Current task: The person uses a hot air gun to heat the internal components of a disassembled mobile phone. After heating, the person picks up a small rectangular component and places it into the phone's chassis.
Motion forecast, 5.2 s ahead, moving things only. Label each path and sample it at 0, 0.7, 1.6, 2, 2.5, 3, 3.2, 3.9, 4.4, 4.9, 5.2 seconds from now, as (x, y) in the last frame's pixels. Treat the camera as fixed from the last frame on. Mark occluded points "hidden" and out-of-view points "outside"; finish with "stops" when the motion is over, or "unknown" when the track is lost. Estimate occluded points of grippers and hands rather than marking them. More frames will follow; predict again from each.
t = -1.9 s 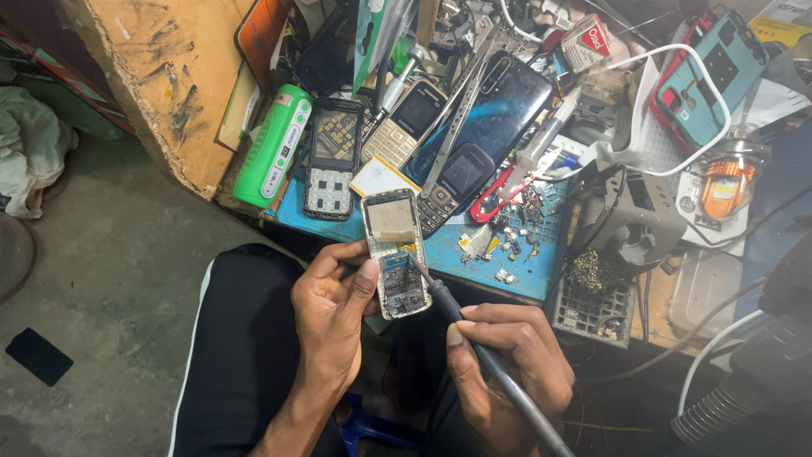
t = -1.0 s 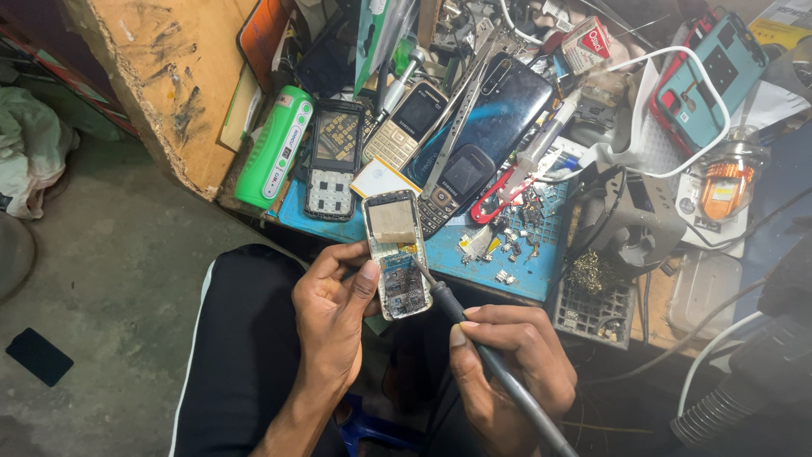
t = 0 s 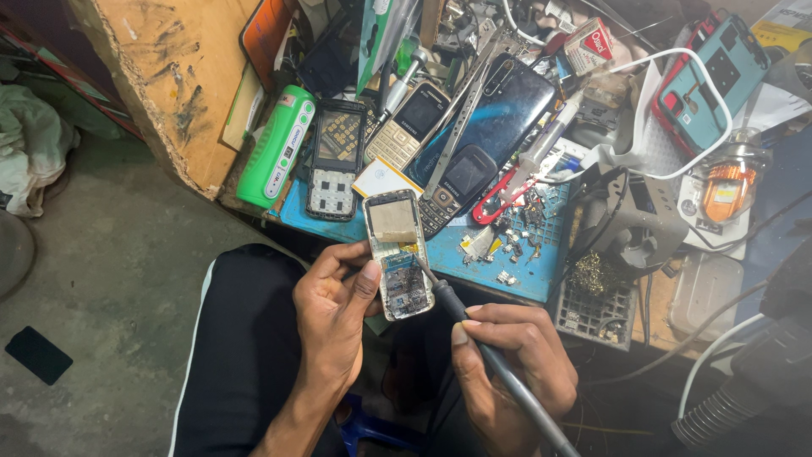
dark gray soldering iron: (496, 361) (489, 360) (494, 361) (494, 361) (491, 362) (488, 361) (488, 361) (482, 361) stops

